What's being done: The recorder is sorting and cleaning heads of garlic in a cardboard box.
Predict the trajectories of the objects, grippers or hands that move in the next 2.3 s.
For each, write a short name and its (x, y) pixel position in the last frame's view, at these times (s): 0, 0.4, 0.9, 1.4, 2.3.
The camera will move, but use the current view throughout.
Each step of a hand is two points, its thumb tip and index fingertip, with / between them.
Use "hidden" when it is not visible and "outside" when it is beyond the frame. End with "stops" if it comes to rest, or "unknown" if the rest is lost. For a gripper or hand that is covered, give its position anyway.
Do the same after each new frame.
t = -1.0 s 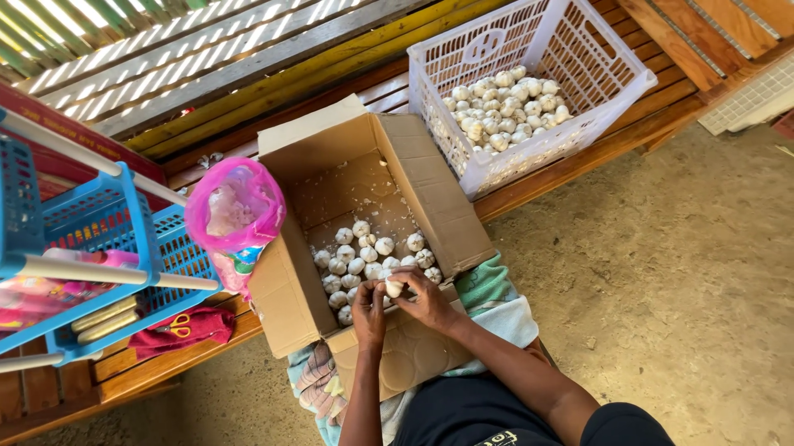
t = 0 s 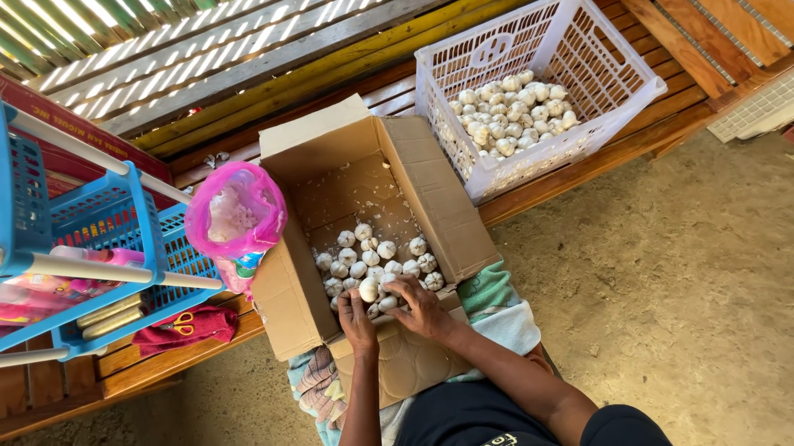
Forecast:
white garlic head: (368, 290) (369, 290) (369, 290) (365, 290) (395, 291)
left hand: (351, 293)/(359, 292) (352, 292)/(359, 291) (351, 293)/(358, 292) (350, 295)/(357, 292) (382, 295)/(383, 291)
right hand: (389, 313)/(386, 284) (388, 314)/(385, 287) (388, 319)/(385, 295) (389, 321)/(388, 308) (392, 310)/(396, 276)

